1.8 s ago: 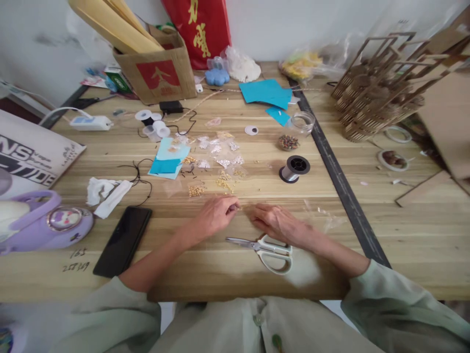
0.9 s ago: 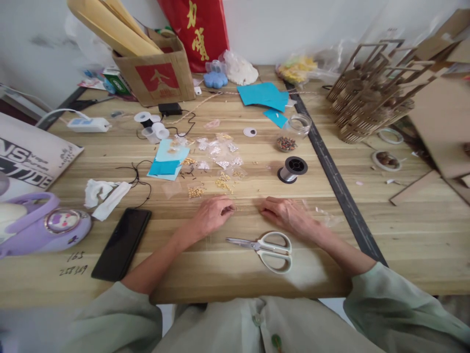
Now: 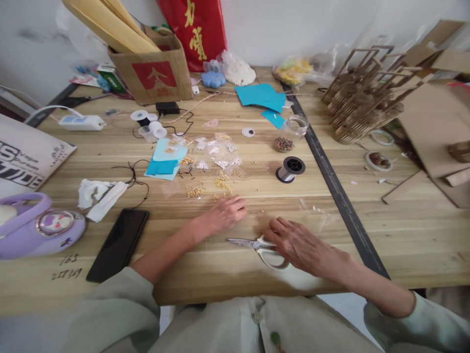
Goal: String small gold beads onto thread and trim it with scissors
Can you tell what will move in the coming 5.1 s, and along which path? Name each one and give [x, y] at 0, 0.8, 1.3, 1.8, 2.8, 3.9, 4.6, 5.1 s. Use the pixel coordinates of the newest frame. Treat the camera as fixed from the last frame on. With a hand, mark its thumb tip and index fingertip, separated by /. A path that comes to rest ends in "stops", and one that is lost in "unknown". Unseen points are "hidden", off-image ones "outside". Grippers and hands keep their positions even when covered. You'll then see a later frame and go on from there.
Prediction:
white-handled scissors: [262, 247] [277, 235] [288, 223] [299, 210] [257, 193] [241, 190] stops
thin thread with gold beads: [245, 210] [238, 209] [240, 208] [244, 205] [238, 203] [232, 201] stops
left hand: [243, 215]/[240, 218] [237, 212]/[237, 211] [241, 207]/[238, 210] [243, 206]/[242, 210] [242, 204]/[237, 201] [234, 199]/[232, 197] stops
right hand: [282, 242]/[272, 243] [298, 240]/[274, 230] unknown

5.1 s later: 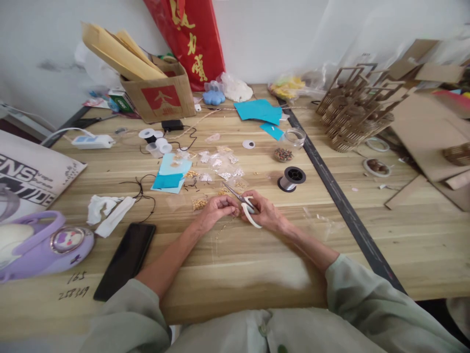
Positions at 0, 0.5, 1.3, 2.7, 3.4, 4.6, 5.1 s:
white-handled scissors: [245, 204] [246, 203] [248, 204] [269, 223] [261, 228] [263, 228] [275, 255]
left hand: [239, 210]/[237, 209] [238, 210]/[237, 208] [242, 219]/[240, 216] [240, 211]/[237, 212] stops
right hand: [241, 218]/[241, 199] [242, 211]/[242, 200] [242, 212]/[242, 199] [267, 241]/[261, 216] [259, 242]/[251, 218] [263, 238]/[253, 222] [280, 261]/[270, 249]

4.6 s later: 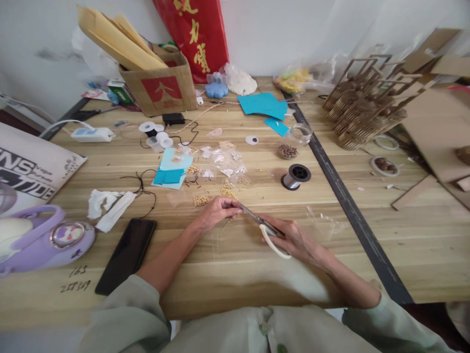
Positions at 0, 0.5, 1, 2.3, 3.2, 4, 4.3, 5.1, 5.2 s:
white-handled scissors: [265, 227] [277, 254] [265, 262] stops
thin thread with gold beads: [236, 212] [231, 216] [233, 220] [238, 213] [238, 218] [237, 221] [248, 214] stops
left hand: [245, 213]/[242, 213] [243, 210]/[243, 205] [251, 209]/[254, 207] [233, 216]/[233, 219] [226, 221]/[226, 226] [226, 229]/[222, 235] [239, 218]/[245, 219] [252, 218]/[249, 218] [253, 216]/[249, 218]
right hand: [265, 238]/[255, 220] [282, 261]/[272, 248] [273, 267]/[268, 261] [263, 210]/[261, 209] stops

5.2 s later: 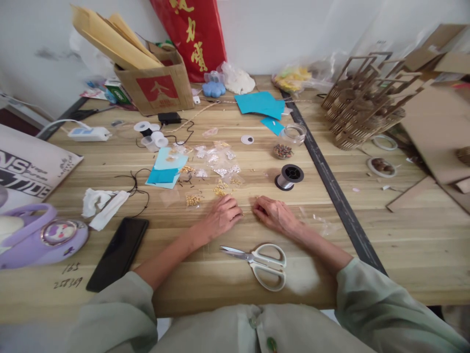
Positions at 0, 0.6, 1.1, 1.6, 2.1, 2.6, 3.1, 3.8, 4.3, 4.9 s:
left hand: [243, 217]/[240, 218] [240, 208]/[238, 212] [240, 207]/[237, 210] [238, 205]/[236, 209] [235, 203]/[238, 201] [238, 214]/[242, 213] stops
right hand: [256, 210]/[255, 211] [256, 212]/[255, 213] [258, 213]/[256, 213] [254, 213]/[254, 214] [253, 214]/[251, 215] [261, 222]/[251, 216] [264, 224]/[251, 217] [267, 227]/[258, 224] [266, 227]/[256, 223] [265, 225]/[254, 219]

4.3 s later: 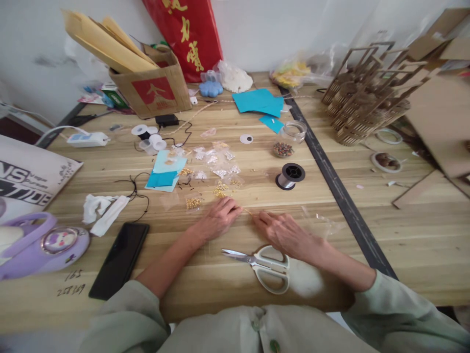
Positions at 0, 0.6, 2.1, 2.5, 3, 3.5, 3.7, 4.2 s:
left hand: [238, 214]/[242, 212] [238, 215]/[243, 211] [239, 208]/[238, 211] [239, 207]/[237, 210] [235, 204]/[236, 205] [238, 212]/[238, 212] stops

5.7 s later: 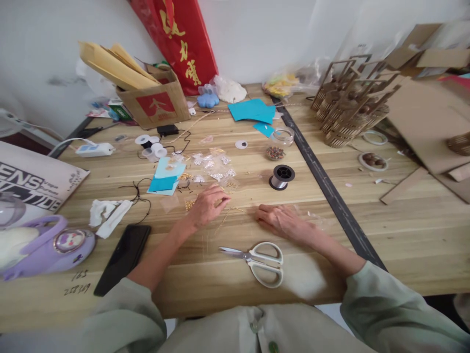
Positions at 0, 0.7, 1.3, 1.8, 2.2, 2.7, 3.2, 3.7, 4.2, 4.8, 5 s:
thin thread with gold beads: [235, 208] [241, 208] [235, 208] [234, 208] [234, 208] [234, 208] [234, 208] [239, 206] [246, 208] [243, 211] [243, 212]
left hand: [230, 199]/[231, 201] [236, 206]/[237, 208] [230, 202]/[231, 204] [230, 202]/[231, 205] [231, 202]/[231, 205] [230, 201]/[231, 204] [231, 202]/[231, 204] [234, 205]/[236, 207] [243, 212]/[244, 215] [238, 219]/[243, 215] [239, 218]/[243, 214]
right hand: [261, 219]/[260, 221] [262, 219]/[260, 221] [258, 217]/[260, 218] [257, 213]/[257, 214] [258, 212]/[258, 213] [257, 211]/[258, 211] [257, 211]/[257, 213] [257, 214]/[257, 214] [255, 213]/[253, 216] [256, 216]/[250, 216] [257, 219]/[250, 217]

